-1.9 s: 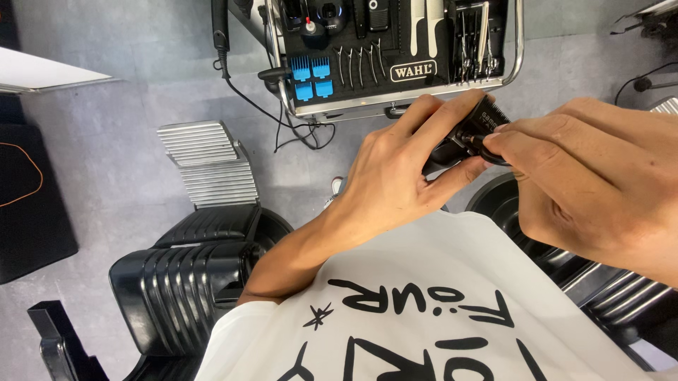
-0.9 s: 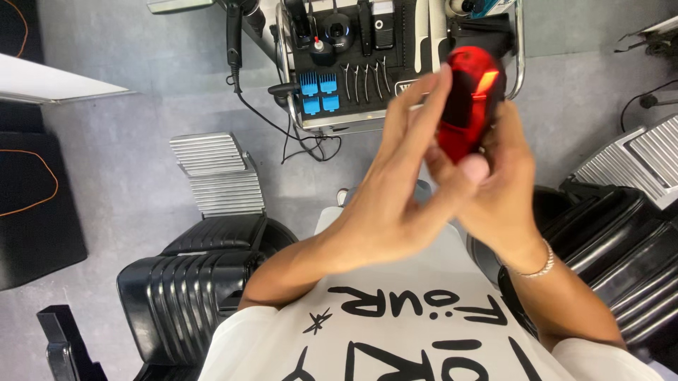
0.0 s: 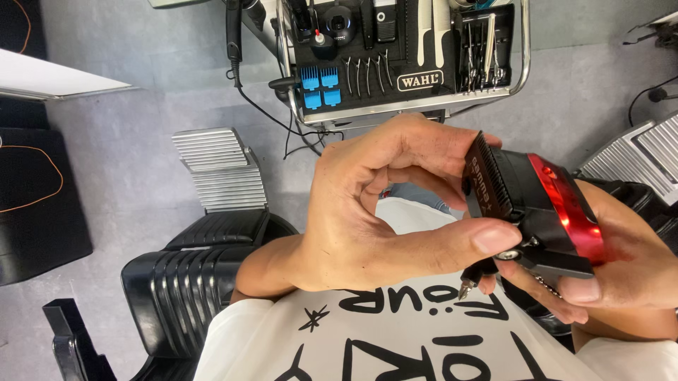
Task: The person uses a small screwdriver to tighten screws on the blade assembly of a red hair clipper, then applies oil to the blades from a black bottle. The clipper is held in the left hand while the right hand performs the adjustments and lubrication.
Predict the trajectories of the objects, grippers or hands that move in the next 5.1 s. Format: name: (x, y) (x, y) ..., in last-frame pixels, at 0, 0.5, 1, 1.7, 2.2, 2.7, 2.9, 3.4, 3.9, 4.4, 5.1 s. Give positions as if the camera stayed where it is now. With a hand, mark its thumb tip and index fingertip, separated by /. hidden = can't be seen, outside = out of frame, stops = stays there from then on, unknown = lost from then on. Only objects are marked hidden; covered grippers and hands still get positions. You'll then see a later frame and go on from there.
red and black hair clipper: (535, 210) (537, 206) (532, 202) (529, 194) (483, 154) (446, 117) (446, 128) (449, 129) (451, 133) (448, 141) (427, 149)
small black screwdriver: (478, 272) (483, 266) (480, 261) (475, 251) (529, 193) (595, 121) (533, 140) (508, 152) (494, 167) (559, 115) (482, 165)
left hand: (493, 234)/(477, 163) (497, 228)/(478, 163) (492, 223)/(479, 156) (491, 211)/(481, 140) (503, 183)/(495, 120) (463, 130)/(453, 79) (466, 131)/(451, 97) (467, 143)/(449, 109) (467, 151)/(452, 109) (429, 102)/(472, 84) (442, 112)/(460, 94)
right hand: (558, 282)/(490, 208) (561, 277)/(491, 197) (553, 275)/(486, 203) (560, 263)/(482, 176) (544, 178)/(456, 155) (569, 124)/(600, 101) (550, 140)/(545, 129) (543, 176)/(499, 149) (545, 173)/(497, 149) (533, 127)/(546, 106) (489, 168)/(469, 112)

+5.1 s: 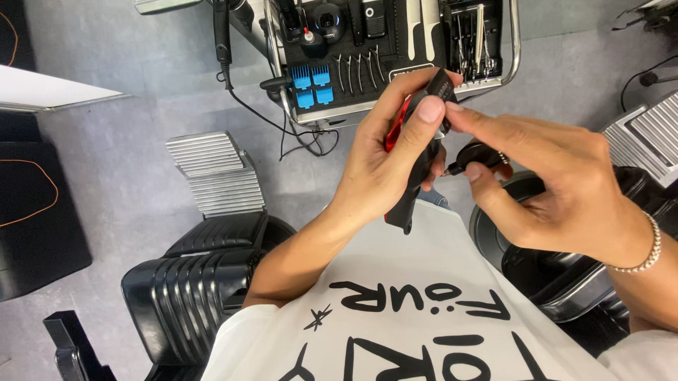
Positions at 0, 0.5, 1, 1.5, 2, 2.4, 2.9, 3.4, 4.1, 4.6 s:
red and black hair clipper: (418, 146) (417, 147) (412, 146) (480, 121) (476, 132) (474, 132) (475, 134) (473, 134) (432, 129) (423, 143)
small black screwdriver: (475, 159) (472, 161) (471, 165) hidden hidden hidden hidden hidden (564, 131) (519, 155)
left hand: (431, 107)/(449, 89) (430, 112)/(448, 93) (443, 121)/(449, 93) (492, 169)/(481, 90) (515, 151)/(481, 91) (500, 159)/(478, 92) (502, 159)/(478, 92) (495, 162)/(477, 91) (474, 143)/(474, 99) (456, 142)/(468, 111)
right hand: (482, 162)/(459, 106) (475, 168)/(453, 111) (475, 171)/(463, 118) (539, 144)/(532, 107) (512, 150)/(503, 105) (507, 153)/(502, 106) (505, 157)/(499, 105) (505, 158)/(507, 109) (557, 134)/(535, 89) (541, 148)/(538, 151)

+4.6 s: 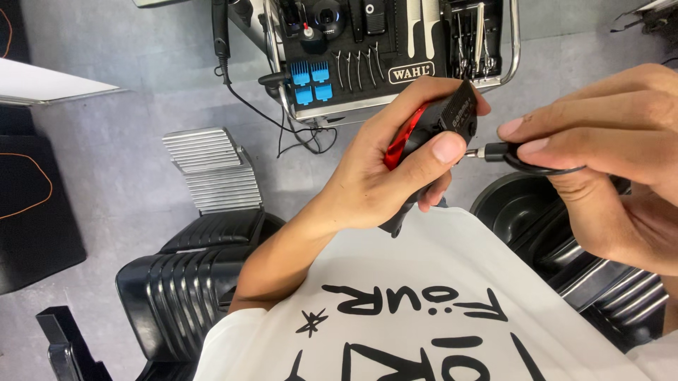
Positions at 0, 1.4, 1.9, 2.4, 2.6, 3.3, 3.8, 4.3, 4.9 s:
red and black hair clipper: (424, 143) (430, 161) (434, 158) (440, 145) (453, 130) (481, 167) (478, 172) (472, 171) (460, 144)
small black screwdriver: (521, 157) (505, 182) (508, 179) (589, 165) (595, 65) (525, 90) (525, 97) (523, 99) (516, 80)
left hand: (458, 143)/(470, 111) (461, 167)/(478, 135) (465, 169)/(481, 136) (480, 169)/(483, 105) (479, 170)/(467, 82) (489, 225)/(483, 115) (487, 231)/(481, 122) (481, 225)/(479, 120) (479, 197)/(473, 101)
right hand: (543, 150)/(541, 153) (525, 180)/(519, 188) (530, 170)/(524, 182) (565, 159)/(567, 142) (603, 108)/(580, 99) (527, 199)/(512, 130) (522, 210)/(511, 129) (518, 204)/(509, 127) (530, 170)/(506, 113)

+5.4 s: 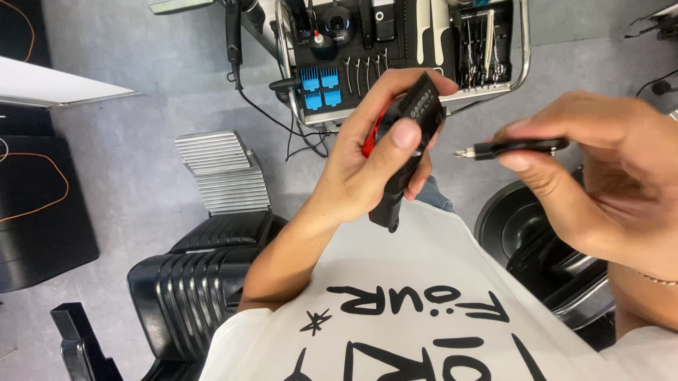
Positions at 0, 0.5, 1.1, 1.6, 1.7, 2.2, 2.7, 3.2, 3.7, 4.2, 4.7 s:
red and black hair clipper: (403, 143) (410, 152) (421, 162) (427, 166) (428, 166) (428, 165) (445, 140) (465, 176) (466, 178) (463, 174) (462, 173)
small black screwdriver: (514, 148) (488, 164) (481, 181) (488, 185) (488, 185) (487, 186) (532, 90) (521, 104) (524, 107) (521, 105) (518, 105)
left hand: (407, 132)/(434, 104) (431, 151)/(445, 120) (446, 165)/(464, 137) (453, 165)/(471, 154) (456, 165)/(474, 156) (454, 166)/(474, 152) (457, 163)/(454, 83) (478, 234)/(475, 115) (476, 235)/(468, 125) (474, 231)/(472, 118) (477, 227)/(474, 116)
right hand: (509, 161)/(530, 123) (506, 154)/(497, 162) (510, 195)/(499, 190) (512, 191)/(506, 190) (513, 189)/(506, 189) (505, 195)/(501, 188) (546, 148)/(523, 114) (533, 210)/(507, 134) (527, 211)/(507, 134) (522, 208)/(505, 137) (524, 205)/(503, 128)

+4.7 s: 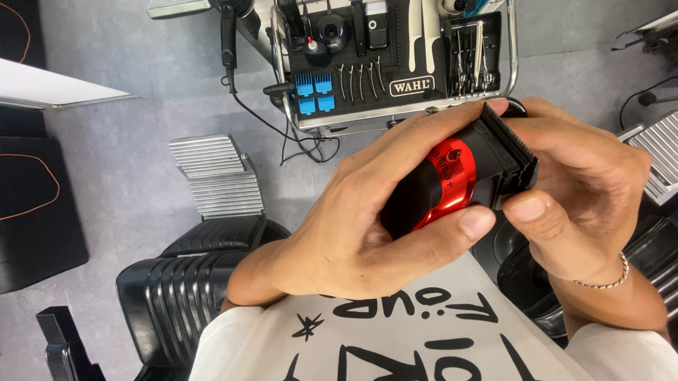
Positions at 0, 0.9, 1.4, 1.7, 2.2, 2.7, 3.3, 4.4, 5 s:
red and black hair clipper: (458, 174) (422, 107) (418, 132) (419, 138) (424, 145) (451, 161) (475, 180) (327, 124) (319, 118)
small black screwdriver: (514, 107) hidden hidden hidden hidden (395, 152) (404, 175) (411, 61) (361, 54)
left hand: (473, 228)/(470, 117) (402, 131)/(390, 85) (409, 151)/(390, 127) (405, 163)/(392, 144) (422, 175)/(388, 147) (489, 229)/(424, 178) (532, 258)/(426, 209) (322, 116)/(329, 113) (330, 111)/(321, 108)
right hand: (518, 206)/(498, 129) (401, 145)/(414, 101) (406, 192)/(406, 111) (413, 196)/(416, 109) (418, 209)/(414, 120) (456, 247)/(424, 135) (485, 267)/(441, 184) (409, 62)/(413, 56) (355, 63)/(359, 44)

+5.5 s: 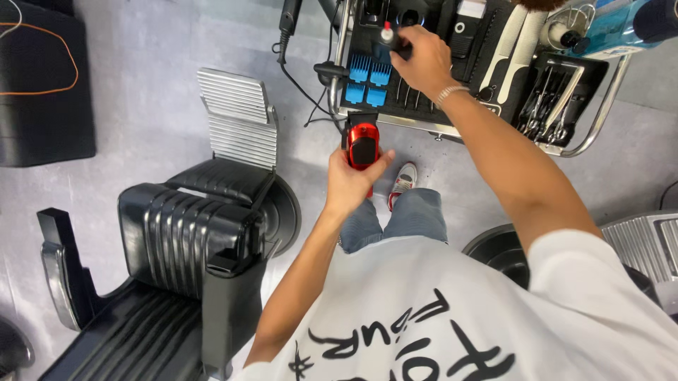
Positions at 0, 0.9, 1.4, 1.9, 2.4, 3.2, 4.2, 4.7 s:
red and black hair clipper: (362, 146) (406, 238) (403, 245) (385, 228) (389, 212) (433, 254) outside outside
black oil bottle: (397, 43) (466, 359) (447, 350) (468, 349) (474, 268) (506, 380) (615, 350) (606, 344)
small red bottle cap: (387, 25) (483, 309) (484, 321) hidden hidden (492, 231) stops
left hand: (391, 153)/(379, 154) (431, 261)/(426, 221) (423, 272)/(424, 225) (419, 252)/(403, 218) (433, 228)/(406, 204) (461, 279)/(449, 251) outside outside
right hand: (392, 56)/(399, 40) (482, 283)/(505, 292) (474, 306)/(494, 285) unknown

